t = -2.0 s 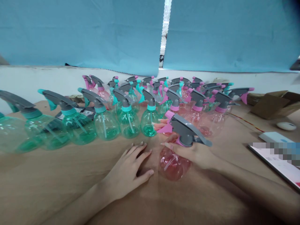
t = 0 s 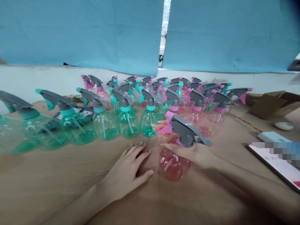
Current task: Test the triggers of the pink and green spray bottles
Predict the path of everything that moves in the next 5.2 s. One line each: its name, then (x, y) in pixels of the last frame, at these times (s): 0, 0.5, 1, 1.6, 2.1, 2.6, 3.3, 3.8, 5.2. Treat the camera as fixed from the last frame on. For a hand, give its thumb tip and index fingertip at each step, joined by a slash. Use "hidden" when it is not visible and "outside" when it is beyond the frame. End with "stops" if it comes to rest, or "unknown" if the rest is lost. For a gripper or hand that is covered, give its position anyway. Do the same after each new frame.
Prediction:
pink spray bottle: (178, 152) (178, 152) (178, 152) (178, 152) (177, 151) (178, 152) (178, 151) (177, 151) (244, 121)
left hand: (151, 172)/(151, 153) (151, 172)/(151, 153) (151, 173)/(151, 153) (151, 173)/(151, 153) (151, 172)/(151, 153) (151, 172)/(151, 153) (151, 171)/(151, 152) (151, 171)/(151, 152) (216, 162)/(213, 148)
right hand: (166, 144)/(167, 146) (167, 144)/(162, 144) (166, 143)/(162, 146) (166, 144)/(164, 145) (166, 143)/(167, 144) (167, 145)/(164, 142) (162, 146)/(159, 138) (167, 160)/(165, 151) (240, 125)/(240, 112)

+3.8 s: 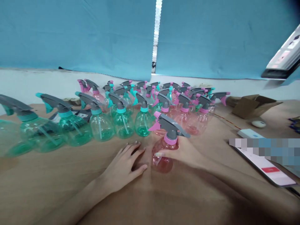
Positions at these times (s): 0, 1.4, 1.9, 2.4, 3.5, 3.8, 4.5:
pink spray bottle: (166, 147) (223, 120) (218, 118) stops
left hand: (145, 167)/(145, 150) (202, 156)/(200, 145) (205, 153)/(203, 142) (205, 153)/(204, 142) (183, 178)/(185, 179) (191, 187)/(179, 182) (97, 173)/(94, 175)
right hand: (158, 154)/(157, 147) (220, 124)/(221, 113) (216, 119)/(218, 109) unknown

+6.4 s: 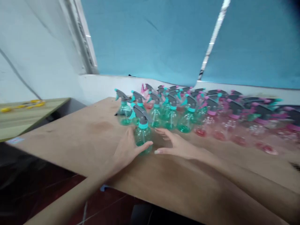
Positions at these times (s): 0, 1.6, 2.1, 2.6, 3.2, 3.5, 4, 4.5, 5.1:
green spray bottle: (143, 133) (228, 137) (226, 137) (227, 137) (229, 138) (229, 137) (230, 138) (228, 138) (228, 139)
left hand: (151, 143)/(140, 127) (212, 155)/(211, 132) (204, 153)/(204, 139) (204, 152)/(203, 141) stops
right hand: (159, 154)/(157, 129) (221, 128)/(221, 111) (218, 129)/(212, 123) (220, 129)/(220, 131) (221, 131)/(214, 117) (222, 130)/(215, 119) (223, 132)/(219, 129) (221, 130)/(221, 132) (220, 130)/(219, 132)

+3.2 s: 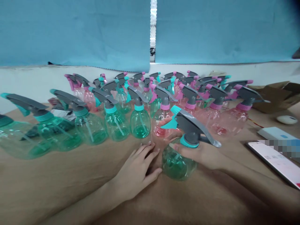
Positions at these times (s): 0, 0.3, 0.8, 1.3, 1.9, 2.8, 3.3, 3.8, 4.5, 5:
right hand: (172, 145)/(161, 125) (172, 145)/(163, 129) (175, 146)/(168, 143) (172, 144)/(173, 146) (171, 142)/(171, 144) (172, 142)/(173, 145) (173, 143)/(175, 145) (176, 145)/(173, 144) (172, 141)/(168, 123) unknown

